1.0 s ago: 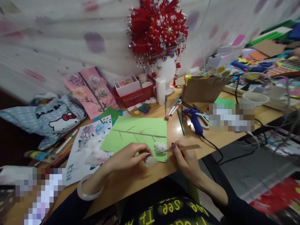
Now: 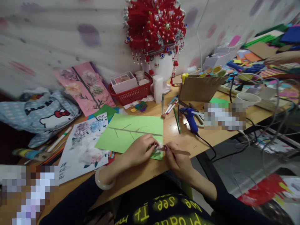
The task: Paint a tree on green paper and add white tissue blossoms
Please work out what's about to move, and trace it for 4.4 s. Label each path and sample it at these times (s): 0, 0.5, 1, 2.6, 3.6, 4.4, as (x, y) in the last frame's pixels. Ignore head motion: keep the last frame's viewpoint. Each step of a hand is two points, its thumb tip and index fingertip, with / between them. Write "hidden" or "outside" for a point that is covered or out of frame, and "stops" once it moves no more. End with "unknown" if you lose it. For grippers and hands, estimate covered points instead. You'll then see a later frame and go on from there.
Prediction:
wooden sculpting stick: (174, 151) (172, 150) (172, 148) (177, 134) hidden (169, 138)
white tissue piece: hidden hidden hidden (73, 137) (74, 140) (150, 139)
left hand: (156, 146)/(159, 148) (148, 158)/(149, 138) (149, 159)/(148, 141) (66, 135)/(71, 135) (73, 138)/(74, 139) (149, 136)/(149, 138)
right hand: (167, 148)/(164, 153) (164, 147)/(162, 151) (163, 145)/(161, 147) (166, 132)/(166, 133) unknown

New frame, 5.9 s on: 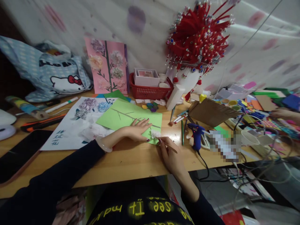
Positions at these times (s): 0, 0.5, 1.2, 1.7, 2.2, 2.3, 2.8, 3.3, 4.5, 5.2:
wooden sculpting stick: (168, 144) (165, 144) (171, 142) (168, 141) (174, 142) (174, 142) (171, 143) (180, 146) (179, 146) (183, 148)
white tissue piece: hidden hidden hidden hidden hidden hidden hidden hidden (64, 114) (143, 142)
left hand: (149, 141)/(152, 125) (149, 142)/(152, 125) (148, 141)/(152, 125) (149, 141)/(152, 125) (149, 141)/(151, 125) (149, 141)/(151, 125) (149, 142)/(152, 125) (100, 107)/(103, 109) (61, 113)/(61, 115) (138, 137)/(140, 136)
right hand: (161, 142)/(157, 142) (160, 141)/(157, 142) (164, 139)/(161, 140) (162, 139)/(158, 141) (166, 138)/(162, 140) (166, 138)/(162, 141) (164, 139)/(160, 140) (170, 140)/(166, 140) (169, 141)/(164, 142) (175, 142)/(168, 143)

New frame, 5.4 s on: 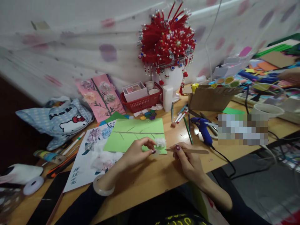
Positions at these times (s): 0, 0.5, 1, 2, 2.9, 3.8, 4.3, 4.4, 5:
wooden sculpting stick: (187, 151) (177, 149) (174, 148) (170, 148) (166, 166) (189, 150) (160, 125) (161, 127) (160, 129)
white tissue piece: (156, 154) (161, 145) (158, 146) (157, 145) hidden hidden hidden hidden hidden
white tissue piece: hidden hidden hidden hidden (92, 152) (98, 145) (158, 140) (158, 140) (157, 138)
left hand: (153, 152)/(155, 148) (157, 147)/(160, 142) (149, 145)/(154, 135) (150, 145)/(155, 139) (85, 152)/(88, 151) (96, 142)/(98, 141) (155, 138)/(158, 138) stops
right hand: (177, 148)/(172, 153) (169, 147)/(164, 149) (166, 147)/(163, 149) (164, 147)/(160, 148) (159, 165)/(152, 162) (181, 147)/(175, 144) (155, 127)/(156, 133) (156, 129)/(157, 135) (156, 134)/(158, 137)

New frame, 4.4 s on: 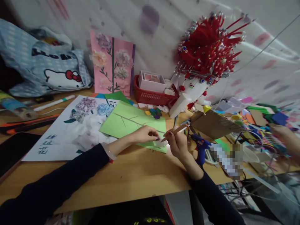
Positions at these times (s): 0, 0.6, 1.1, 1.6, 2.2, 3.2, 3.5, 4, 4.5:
wooden sculpting stick: (174, 133) (167, 133) (167, 133) (164, 133) hidden hidden (168, 136) (167, 135) (166, 135)
left hand: (158, 139)/(160, 140) (157, 138)/(158, 140) (154, 130)/(151, 132) (153, 131)/(150, 134) (154, 131)/(151, 133) (157, 138)/(159, 140) (158, 139)/(160, 140) (149, 138)/(157, 136) (149, 137)/(157, 138)
right hand: (169, 133)/(165, 138) (162, 136)/(161, 140) (162, 136)/(160, 139) (159, 136)/(159, 137) unknown

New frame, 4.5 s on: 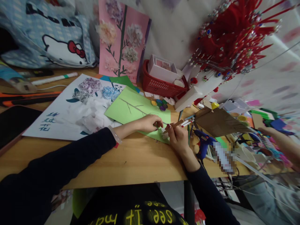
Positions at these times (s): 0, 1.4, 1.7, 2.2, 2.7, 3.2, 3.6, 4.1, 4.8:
wooden sculpting stick: (173, 127) (182, 129) (198, 132) (212, 141) (209, 145) (206, 142) (201, 140) stops
white tissue piece: hidden hidden hidden hidden hidden hidden hidden (98, 103) (103, 108)
left hand: (155, 128)/(162, 129) (154, 128)/(162, 129) (154, 127)/(162, 127) (152, 130)/(168, 133) (131, 129)/(134, 125) (103, 103)/(107, 103) (87, 105)/(93, 102) (91, 98)/(97, 100) (96, 106)/(102, 106)
right hand: (168, 127)/(167, 132) (177, 128)/(172, 131) (194, 129)/(184, 129) (205, 136)/(197, 134) (202, 139)/(196, 138) (199, 138)/(192, 136) (195, 135)/(189, 132) (194, 136)/(187, 133) (193, 135)/(189, 134)

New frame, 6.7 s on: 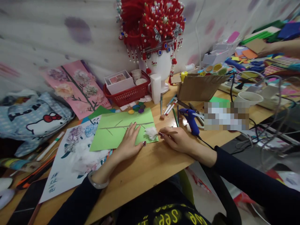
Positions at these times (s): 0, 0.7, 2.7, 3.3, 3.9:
wooden sculpting stick: (167, 133) (167, 128) hidden (171, 127) hidden
left hand: (143, 142)/(141, 127) (144, 142)/(140, 127) (56, 149)/(61, 147) (67, 149)/(71, 149) (73, 149)/(78, 151)

